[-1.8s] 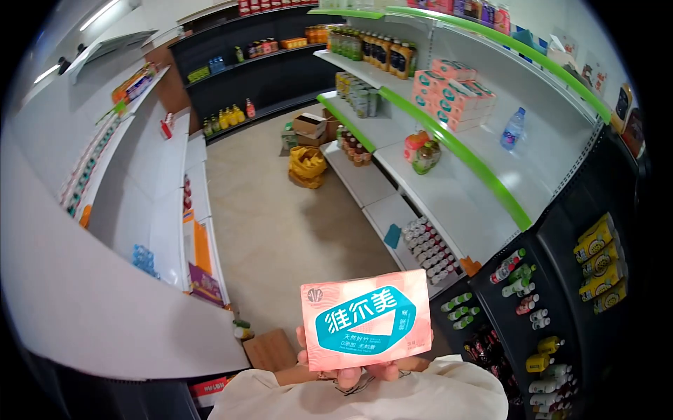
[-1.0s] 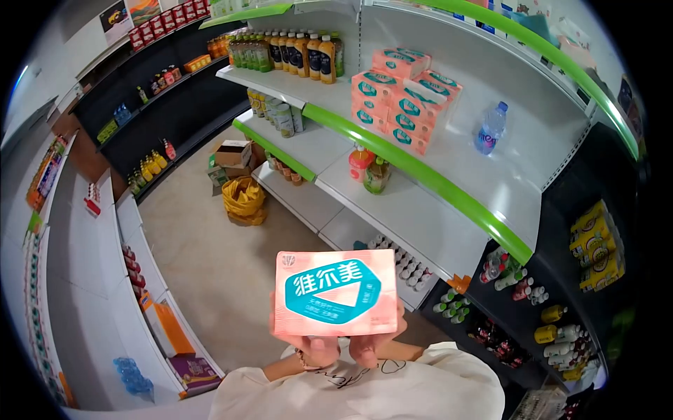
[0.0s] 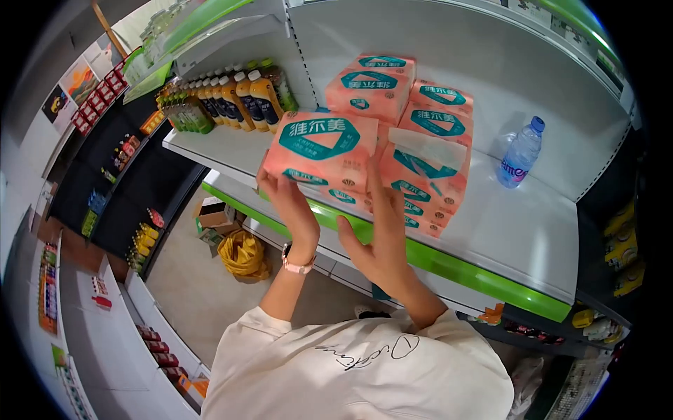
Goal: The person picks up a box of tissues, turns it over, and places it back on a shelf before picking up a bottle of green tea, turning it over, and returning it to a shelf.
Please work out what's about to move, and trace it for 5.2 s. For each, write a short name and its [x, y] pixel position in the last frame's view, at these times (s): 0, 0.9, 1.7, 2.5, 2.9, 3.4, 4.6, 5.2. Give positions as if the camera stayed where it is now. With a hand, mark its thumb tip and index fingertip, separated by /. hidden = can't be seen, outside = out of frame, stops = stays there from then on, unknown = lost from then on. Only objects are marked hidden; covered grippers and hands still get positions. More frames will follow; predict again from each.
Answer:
pink and teal tissue pack: [321, 149] [346, 131] stops
left hand: [282, 172]/[272, 152] [276, 197]/[266, 177] outside outside outside unknown
right hand: [343, 220]/[373, 161] [359, 222]/[377, 192] outside unknown

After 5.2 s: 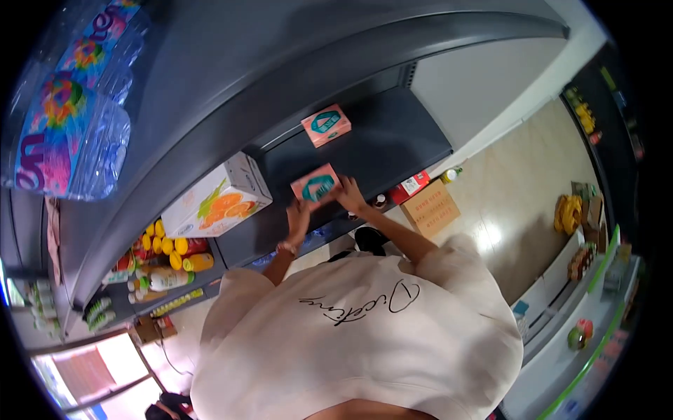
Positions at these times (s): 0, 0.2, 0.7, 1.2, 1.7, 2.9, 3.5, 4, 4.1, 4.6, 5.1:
pink and teal tissue pack: [317, 187] [341, 217] [437, 300] [494, 414] [531, 399] hidden hidden hidden hidden hidden hidden
left hand: [309, 198]/[308, 199] [328, 232]/[314, 215] [408, 325]/[427, 283] [508, 411]/[522, 401] [538, 390]/[552, 380] unknown
right hand: [331, 190]/[337, 174] [356, 228]/[365, 210] [429, 336]/[465, 322] outside/[512, 406] [522, 415]/[528, 401] unknown

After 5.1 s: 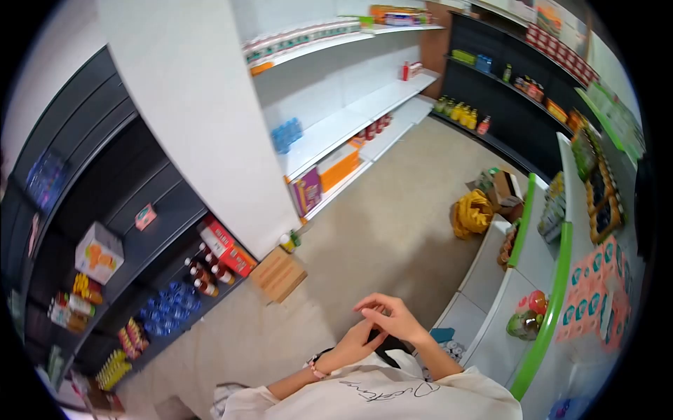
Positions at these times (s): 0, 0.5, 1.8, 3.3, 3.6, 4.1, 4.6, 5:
pink and teal tissue pack: [145, 216] [145, 216] [145, 216] [144, 215] [146, 226] [130, 242] [122, 259] [138, 314]
left hand: [385, 335]/[383, 314] [319, 302]/[304, 278] [110, 293]/[113, 277] [121, 218]/[125, 220] [122, 224]/[125, 224] [101, 243]/[105, 238] [78, 256]/[71, 262] [87, 288]/[81, 299]
right hand: [366, 310]/[360, 309] [279, 275]/[272, 272] [104, 274]/[106, 286] [135, 206]/[142, 200] [136, 220]/[138, 212] [113, 238]/[115, 223] [99, 247]/[110, 237] [112, 299]/[120, 274]

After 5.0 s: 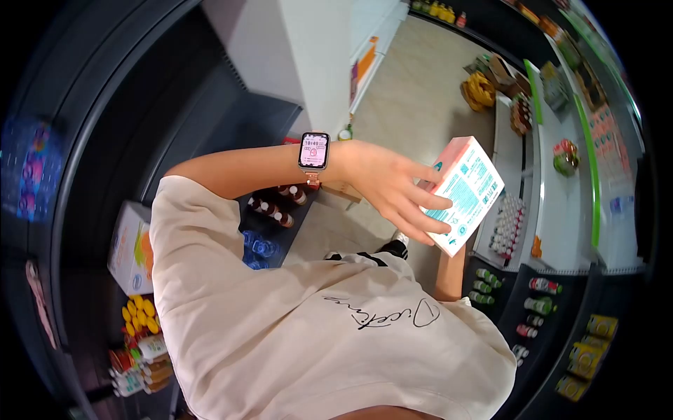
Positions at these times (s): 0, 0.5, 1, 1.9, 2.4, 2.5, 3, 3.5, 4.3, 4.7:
pink and teal tissue pack: [461, 194] [563, 194] [559, 168] [549, 86] [561, 101] [565, 102] [599, 115] [610, 134] [609, 139] [609, 139]
left hand: [418, 208]/[438, 232] [542, 198]/[565, 202] [530, 166]/[527, 163] [530, 83]/[529, 81] [548, 96]/[549, 95] [553, 97]/[554, 94] [591, 105]/[597, 100] [602, 130]/[605, 130] [604, 135]/[606, 137] [603, 137]/[606, 139]
right hand: [480, 176]/[440, 149] [554, 210]/[554, 197] [547, 194]/[560, 185] [544, 102]/[557, 104] [554, 113]/[565, 123] [558, 113]/[567, 124] [593, 123]/[601, 132] [607, 138]/[609, 143] [593, 164]/[595, 169] [593, 166]/[595, 171]

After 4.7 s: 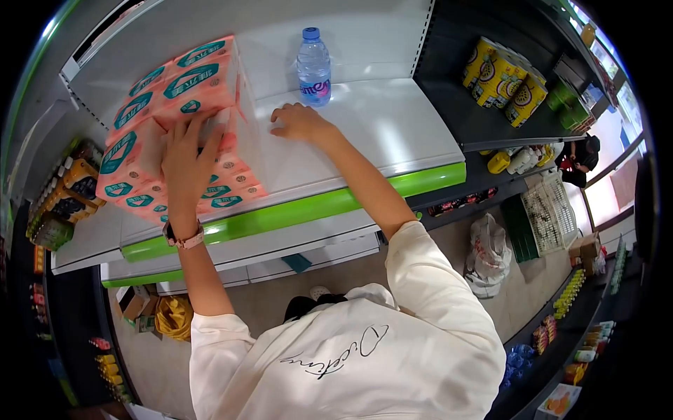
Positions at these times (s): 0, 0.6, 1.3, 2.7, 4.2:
left hand: [217, 131]/[210, 112] [217, 125]/[206, 115] [210, 140]/[188, 130] [295, 326]/[294, 324] [363, 375]/[361, 374]
right hand: [274, 133]/[276, 119] [273, 133]/[275, 121] [270, 136]/[272, 124] [275, 127]/[275, 115] [293, 100]/[287, 94]

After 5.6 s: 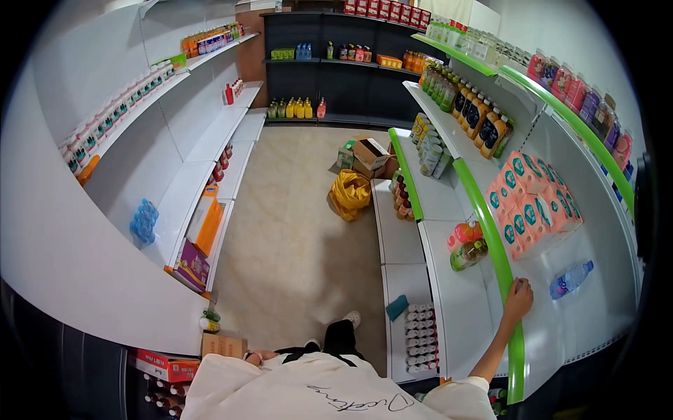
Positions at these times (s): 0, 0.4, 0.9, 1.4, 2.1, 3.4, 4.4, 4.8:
green tea bottle with green cap: [448, 94] [448, 94] [448, 94] [448, 94] [448, 94] [448, 94] [391, 91] [331, 92]
right hand: [518, 278]/[522, 280] [520, 280]/[523, 281] [518, 276]/[522, 276] [520, 273]/[526, 271] [525, 277]/[532, 280] [418, 95]/[422, 93] [383, 79]/[388, 80] [332, 80]/[333, 81]

